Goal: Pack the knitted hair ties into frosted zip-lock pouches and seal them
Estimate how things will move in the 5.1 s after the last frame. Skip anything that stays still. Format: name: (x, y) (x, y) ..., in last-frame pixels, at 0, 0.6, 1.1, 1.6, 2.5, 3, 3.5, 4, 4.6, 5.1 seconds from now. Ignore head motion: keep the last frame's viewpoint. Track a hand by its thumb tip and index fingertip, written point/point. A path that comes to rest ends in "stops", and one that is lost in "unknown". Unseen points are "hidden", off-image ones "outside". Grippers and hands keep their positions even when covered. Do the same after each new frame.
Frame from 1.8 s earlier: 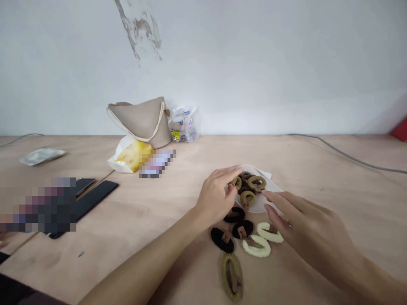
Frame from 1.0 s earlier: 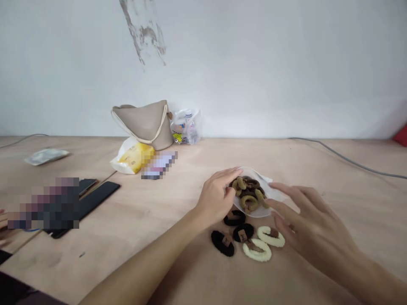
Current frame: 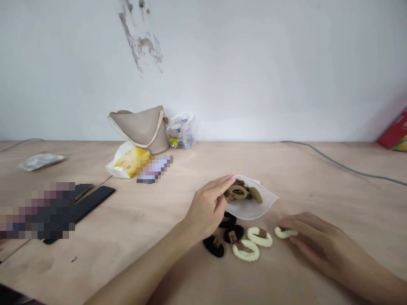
frosted zip-lock pouch: (251, 197) (249, 200) (250, 203) (249, 201) (245, 197) (244, 191) (245, 195) (240, 199) (242, 193) (257, 196)
cream knitted hair tie: (286, 232) (245, 203) (244, 205) (244, 207) hidden hidden hidden hidden hidden hidden
cream knitted hair tie: (260, 236) (256, 236) (267, 237) (238, 194) hidden hidden hidden hidden hidden hidden
black knitted hair tie: (233, 234) (233, 234) (233, 234) (233, 234) (244, 212) (236, 183) hidden hidden hidden hidden
black knitted hair tie: (228, 220) (228, 220) (228, 220) (228, 220) (228, 220) (228, 223) (235, 187) hidden hidden hidden
black knitted hair tie: (214, 245) (214, 245) (214, 245) (214, 245) (214, 245) (214, 245) (212, 246) (238, 208) (227, 192) hidden
left hand: (220, 197)/(240, 179) (223, 202)/(242, 183) (222, 204)/(241, 185) (223, 203)/(240, 182) (220, 200)/(235, 175) (220, 192)/(233, 168) (220, 197)/(237, 173) (219, 199)/(235, 175) (213, 180)/(233, 169) (227, 194)/(219, 199)
right hand: (296, 240)/(283, 233) (278, 254)/(260, 248) (283, 252)/(272, 251) (257, 267)/(248, 273) (261, 235)/(245, 228) (237, 238)/(224, 239) (227, 246)/(218, 238) (256, 224)/(240, 221) (276, 203)/(271, 201) (298, 179)/(292, 187)

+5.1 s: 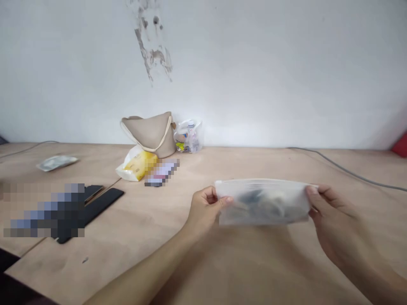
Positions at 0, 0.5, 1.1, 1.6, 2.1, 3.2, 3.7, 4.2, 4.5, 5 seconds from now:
frosted zip-lock pouch: (265, 202) (268, 224) (261, 230) (256, 220) (258, 265) (255, 279) (272, 274) (270, 260) (266, 256) (263, 248)
left hand: (235, 199)/(227, 204) (234, 195)/(233, 205) (233, 208)/(233, 206) (211, 197)/(213, 205) (258, 278)/(250, 231) outside/(231, 237) outside/(264, 266) outside/(269, 229) outside/(265, 219) (263, 295)/(243, 211)
right hand: (307, 186)/(300, 194) (313, 193)/(318, 181) (267, 199)/(259, 211) (293, 205)/(283, 213) (264, 284)/(255, 239) (281, 296)/(271, 247) unknown

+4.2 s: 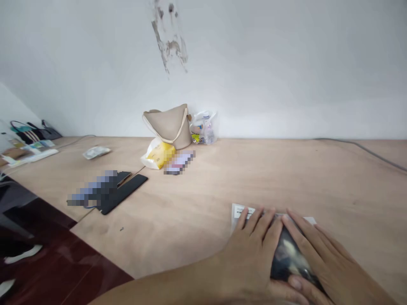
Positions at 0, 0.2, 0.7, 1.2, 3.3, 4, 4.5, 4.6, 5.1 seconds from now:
frosted zip-lock pouch: (285, 247) (281, 244) (277, 236) (286, 247) (281, 220) (284, 206) (274, 165) (267, 160) (267, 163)
left hand: outside/(286, 218) (303, 294)/(282, 209) (275, 277)/(257, 200) (265, 212)/(261, 199) (254, 216)/(243, 229) (243, 205)/(248, 216) (242, 172)/(240, 182) (237, 165)/(237, 175) (251, 167)/(249, 178)
right hand: (290, 270)/(286, 225) (285, 254)/(286, 214) (291, 253)/(294, 210) (308, 211)/(309, 193) (317, 212)/(304, 216) (311, 224)/(310, 236) (304, 175)/(293, 179) (302, 169)/(288, 171) (280, 182)/(268, 184)

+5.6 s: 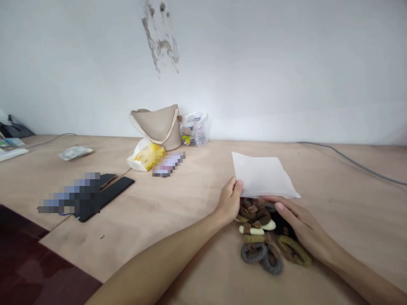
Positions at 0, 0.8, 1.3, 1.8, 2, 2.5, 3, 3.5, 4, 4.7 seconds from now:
frosted zip-lock pouch: (263, 177) (251, 189) (258, 190) (257, 190) (256, 188) (252, 190) stops
brown knitted hair tie: hidden hidden hidden (295, 235) (295, 234) (251, 180) (243, 184) stops
brown knitted hair tie: hidden hidden hidden hidden hidden hidden (269, 229) (272, 232) (238, 187) hidden
brown knitted hair tie: hidden hidden hidden hidden hidden hidden (253, 235) (253, 235) (261, 235) (238, 190)
olive knitted hair tie: (294, 251) (312, 282) stops
olive knitted hair tie: (254, 239) (263, 281) stops
left hand: (243, 179)/(240, 192) (225, 185)/(229, 188) (242, 199)/(238, 193) (227, 193)/(245, 183) (227, 193)/(242, 177) (225, 195)/(241, 174) stops
right hand: (274, 204)/(260, 200) (286, 210)/(279, 214) (292, 205)/(280, 187) (301, 228)/(290, 217) (299, 241)/(288, 230) (280, 216)/(275, 218) (280, 252)/(271, 259) (285, 234)/(275, 239) (273, 233)/(262, 231) (258, 241)/(249, 237)

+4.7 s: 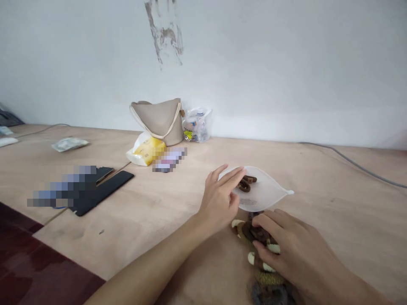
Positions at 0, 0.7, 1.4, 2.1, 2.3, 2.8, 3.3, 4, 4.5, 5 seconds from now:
brown knitted hair tie: (254, 232) (245, 185) hidden hidden hidden hidden hidden hidden hidden hidden
olive knitted hair tie: (243, 231) (243, 231) (243, 231) (246, 185) (249, 196) (252, 196) hidden hidden hidden hidden
olive knitted hair tie: (317, 278) (317, 278) (317, 278) (317, 278) (317, 278) (313, 252) (249, 194) hidden hidden hidden
olive knitted hair tie: hidden hidden hidden hidden hidden (287, 223) (287, 223) (285, 203) (248, 199) (250, 201)
olive knitted hair tie: (270, 278) (270, 278) (270, 278) (270, 278) (270, 278) (270, 278) (270, 278) (270, 278) (270, 278) (264, 269)
right hand: (264, 238)/(254, 234) (270, 217)/(260, 219) (259, 213)/(246, 210) (271, 205)/(259, 203) (289, 220)/(273, 217) (315, 245)/(320, 248) (298, 233)/(290, 230) (292, 216)/(291, 215) (265, 205)/(254, 209) (265, 264)/(267, 278)

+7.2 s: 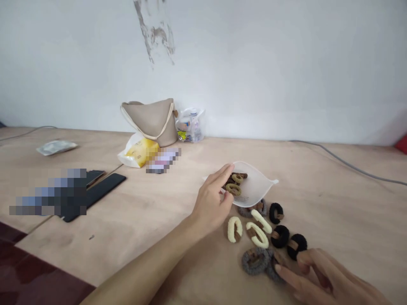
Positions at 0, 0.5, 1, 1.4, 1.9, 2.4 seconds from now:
gray knitted hair tie: hidden (252, 192) (242, 191) hidden hidden hidden
gray knitted hair tie: (255, 261) (255, 261) (248, 249) (234, 188) (233, 189) hidden
gray knitted hair tie: (260, 208) (260, 208) (260, 208) (265, 206) (269, 205) (242, 193)

